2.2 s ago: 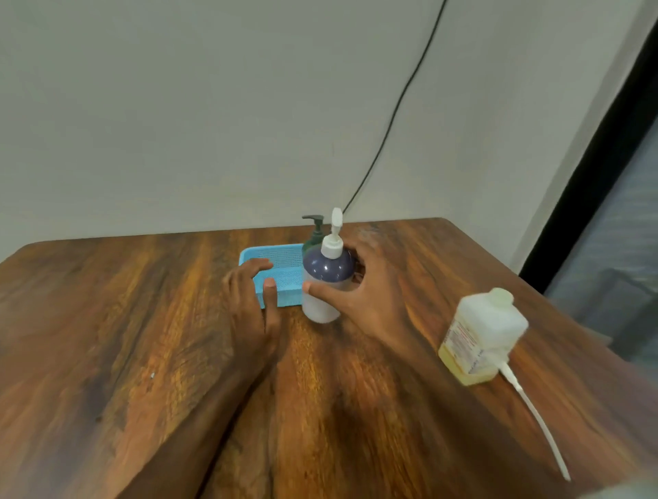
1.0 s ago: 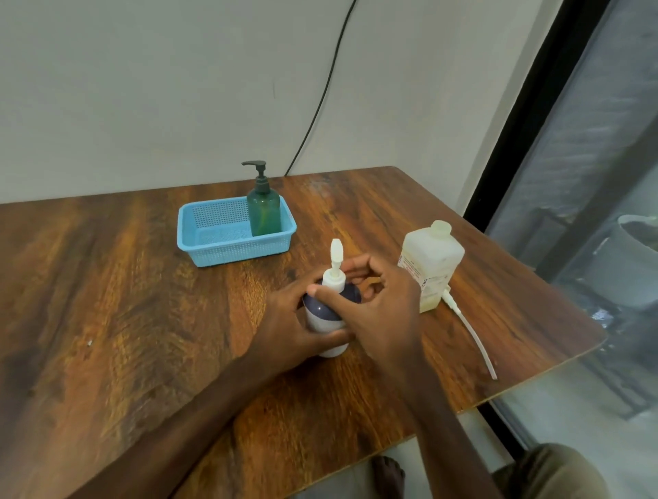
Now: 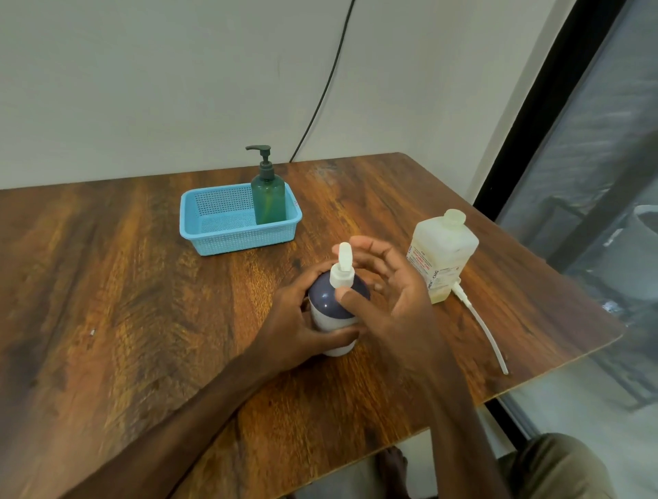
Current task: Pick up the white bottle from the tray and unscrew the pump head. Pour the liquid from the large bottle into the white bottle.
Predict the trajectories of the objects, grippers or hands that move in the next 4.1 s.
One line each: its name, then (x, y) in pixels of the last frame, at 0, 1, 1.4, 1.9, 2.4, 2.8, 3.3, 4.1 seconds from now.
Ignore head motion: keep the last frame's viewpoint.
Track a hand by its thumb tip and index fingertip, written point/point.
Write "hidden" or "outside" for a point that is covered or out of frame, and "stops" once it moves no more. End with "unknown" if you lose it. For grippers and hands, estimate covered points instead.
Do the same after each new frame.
white pump head with short tube: (342, 275) (352, 271) (351, 270) (365, 244) (360, 257) (439, 104) (377, 289) (403, 320)
left hand: (355, 325)/(334, 264) (357, 323)/(337, 262) (360, 324)/(340, 256) (362, 324)/(337, 257) (361, 323)/(338, 256) (362, 325)/(341, 257) (358, 324)/(339, 258) (362, 321)/(325, 245)
right hand: (336, 294)/(352, 245) (341, 287)/(356, 245) (339, 288)/(352, 236) (350, 256)/(358, 224) (345, 261)/(344, 232) (404, 125)/(400, 101) (363, 287)/(365, 281) (374, 306)/(388, 284)

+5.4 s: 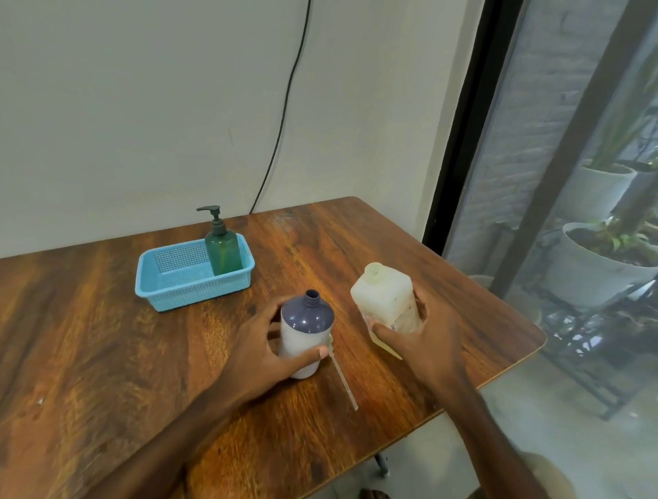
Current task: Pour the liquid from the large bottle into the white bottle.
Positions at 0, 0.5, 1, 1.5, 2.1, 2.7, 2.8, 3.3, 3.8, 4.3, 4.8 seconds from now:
large translucent square bottle: (388, 309) (366, 312) (353, 308) (364, 309) (370, 302) (377, 295) (377, 295) (379, 292) stops
left hand: (327, 353)/(307, 299) (323, 358)/(300, 306) stops
right hand: (370, 323)/(399, 287) (364, 344)/(380, 306) (358, 336)/(368, 288) (368, 335)/(379, 284) (371, 332)/(375, 274) (379, 328)/(372, 270) (379, 325)/(371, 270) (380, 325)/(372, 269) (380, 322)/(370, 266) stops

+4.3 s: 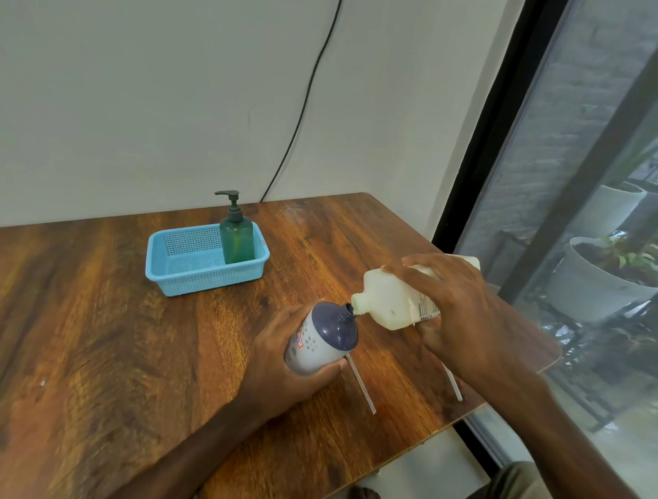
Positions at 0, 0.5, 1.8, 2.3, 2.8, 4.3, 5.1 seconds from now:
large translucent square bottle: (415, 294) (415, 293) (415, 290) (414, 289) (414, 288) (414, 282) (414, 280)
right hand: (404, 324)/(399, 266) (405, 324)/(396, 268) (405, 324)/(391, 267) (405, 326)/(391, 266) (406, 324)/(388, 266) (402, 326)/(385, 268) (399, 312)/(378, 254)

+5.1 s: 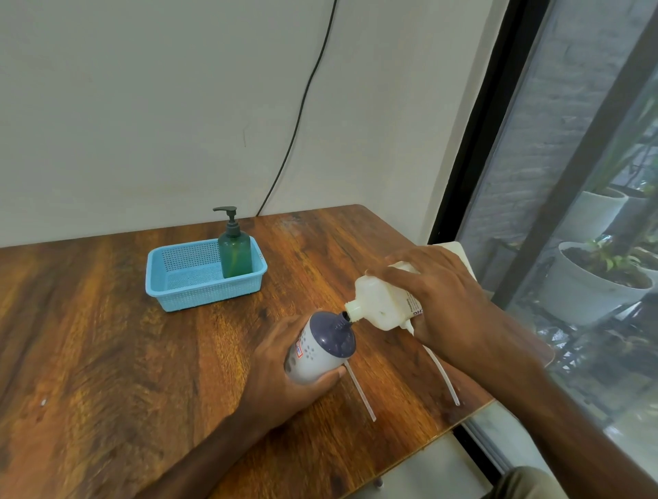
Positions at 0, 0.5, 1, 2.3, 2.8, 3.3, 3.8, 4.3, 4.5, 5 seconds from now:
large translucent square bottle: (408, 288) (407, 286) (406, 284) (391, 263) (386, 257) (378, 253) (372, 250) stops
right hand: (395, 320)/(373, 264) (400, 333)/(375, 274) (399, 330)/(373, 271) (389, 316)/(352, 268) (363, 285)/(327, 252) (356, 278)/(321, 255) (348, 270)/(318, 247) stops

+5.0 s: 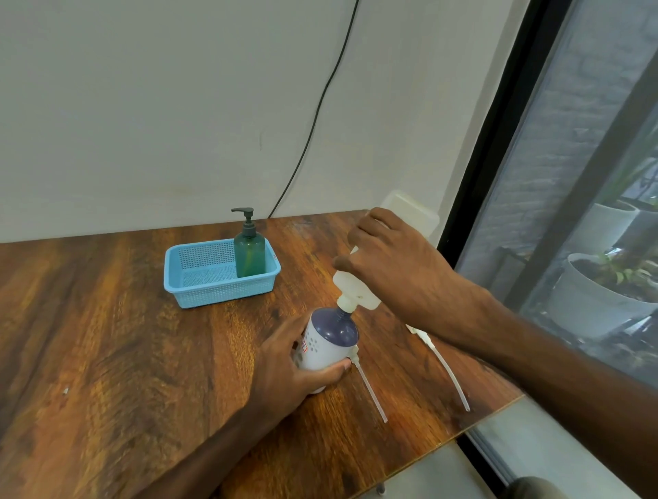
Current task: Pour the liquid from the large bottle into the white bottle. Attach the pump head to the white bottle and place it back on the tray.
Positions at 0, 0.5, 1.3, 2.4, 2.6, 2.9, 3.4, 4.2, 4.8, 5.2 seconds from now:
white bottle with purple top: (326, 344) (327, 343) (327, 349) (333, 333) (355, 335) (355, 335) (355, 335) (324, 329) (316, 335) (312, 334)
white pump head with short tube: (355, 353) (355, 353) (355, 353) (355, 353) (355, 353) (355, 353) (355, 353) (352, 303) (349, 248) (333, 228)
large translucent square bottle: (385, 251) (384, 252) (388, 291) (420, 350) stops
left hand: (348, 365)/(320, 314) (347, 365)/(321, 315) (347, 366)/(321, 316) (343, 352)/(284, 287) (345, 354)/(283, 280) (387, 357)/(345, 305) (370, 370)/(369, 352) (342, 337)/(313, 293) (331, 338)/(305, 298) (332, 338)/(303, 295)
right hand: (369, 277)/(336, 250) (366, 278)/(337, 251) (388, 312)/(362, 264) (410, 376)/(435, 324) (426, 384)/(445, 326) (473, 344)/(462, 332) (449, 373)/(455, 383) (337, 364)/(333, 342) (348, 253)/(363, 210) (334, 231)/(356, 189)

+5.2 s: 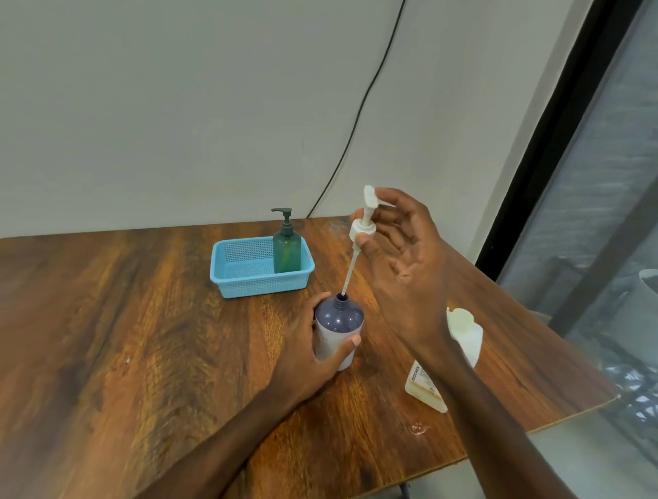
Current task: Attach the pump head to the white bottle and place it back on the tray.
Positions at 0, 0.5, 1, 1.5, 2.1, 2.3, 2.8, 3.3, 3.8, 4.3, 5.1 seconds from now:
white bottle with purple top: (337, 331) (337, 332) (347, 340) (356, 342) stops
white pump head with short tube: (362, 230) (347, 299) (351, 304) stops
left hand: (359, 337)/(333, 293) (359, 339)/(333, 294) (346, 328)/(334, 290) (367, 310)/(354, 287) (356, 315)/(360, 294) (360, 310)/(353, 297) (366, 311)/(358, 292) (361, 312)/(352, 290) (352, 315)/(360, 295) (365, 312)/(352, 294) (361, 313)/(347, 290)
right hand: (362, 233)/(386, 194) (342, 308)/(355, 271) (339, 312)/(375, 271) (336, 339)/(359, 300) stops

